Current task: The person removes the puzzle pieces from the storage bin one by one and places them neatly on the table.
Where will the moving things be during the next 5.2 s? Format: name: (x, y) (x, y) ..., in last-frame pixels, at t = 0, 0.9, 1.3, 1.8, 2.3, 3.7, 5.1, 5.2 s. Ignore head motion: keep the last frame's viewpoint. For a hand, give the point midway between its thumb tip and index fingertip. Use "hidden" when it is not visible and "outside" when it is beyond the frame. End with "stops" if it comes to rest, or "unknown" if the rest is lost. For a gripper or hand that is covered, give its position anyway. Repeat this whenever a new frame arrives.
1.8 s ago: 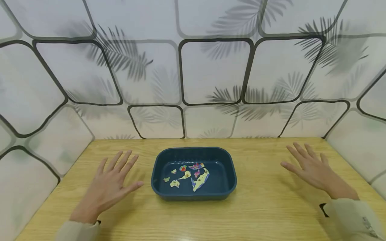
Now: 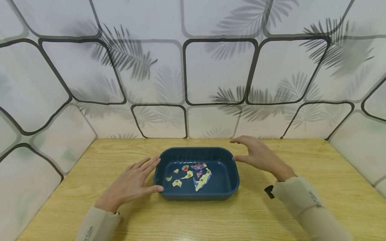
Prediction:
right hand: (231, 150) (211, 159) (207, 166) (205, 171) (205, 180) (207, 175) stops

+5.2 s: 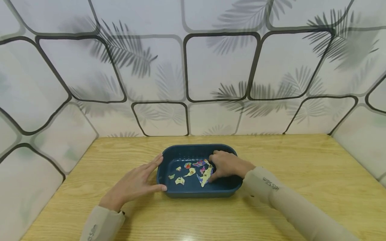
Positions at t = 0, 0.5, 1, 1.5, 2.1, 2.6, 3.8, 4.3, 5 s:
large yellow and blue puzzle piece: (206, 175) (206, 176) (207, 176) (211, 169) (213, 163) (220, 155) (250, 153) (256, 157) (257, 161)
right hand: (209, 171) (206, 174) (204, 175) (209, 167) (211, 162) (218, 155) (245, 153) (253, 157) (255, 160)

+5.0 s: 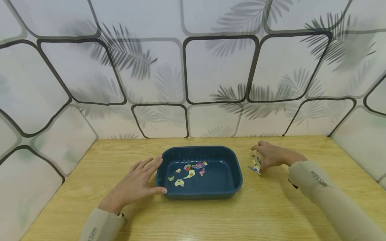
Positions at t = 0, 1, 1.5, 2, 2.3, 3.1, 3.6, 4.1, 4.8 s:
right hand: (254, 161) (225, 152) (218, 155) (210, 163) (207, 167) (207, 175) (204, 173) stops

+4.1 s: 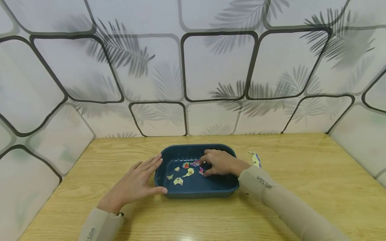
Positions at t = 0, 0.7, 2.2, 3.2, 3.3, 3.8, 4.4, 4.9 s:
small pink puzzle piece: (201, 171) (202, 171) (223, 156) (242, 155) (246, 157) (261, 153) (266, 157) (266, 159)
right hand: (201, 171) (202, 173) (222, 156) (242, 157) (245, 157) (260, 154) (263, 157) (265, 160)

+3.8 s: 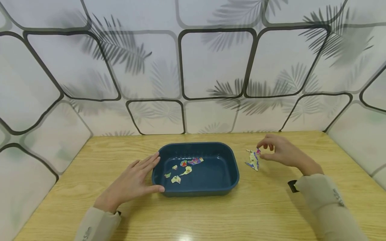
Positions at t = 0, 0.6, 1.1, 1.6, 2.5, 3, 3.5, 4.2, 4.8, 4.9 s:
small pink puzzle piece: (259, 152) (263, 155) (264, 158) stops
right hand: (258, 153) (261, 155) (262, 158) (263, 156) (245, 143) (230, 141) (215, 138) (192, 143) (181, 156) (180, 158)

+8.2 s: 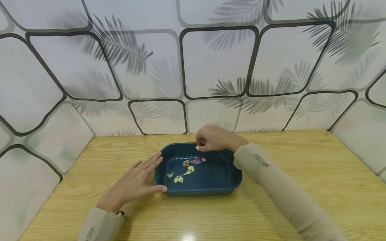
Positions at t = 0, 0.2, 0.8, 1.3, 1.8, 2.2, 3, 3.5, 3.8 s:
tiny pale yellow puzzle piece: (198, 148) (201, 147) (214, 148) (223, 149) (237, 150) (248, 148) (268, 152) (273, 157) (274, 158)
right hand: (199, 148) (203, 148) (215, 149) (224, 150) (237, 150) (248, 149) (267, 153) (273, 159) (274, 160)

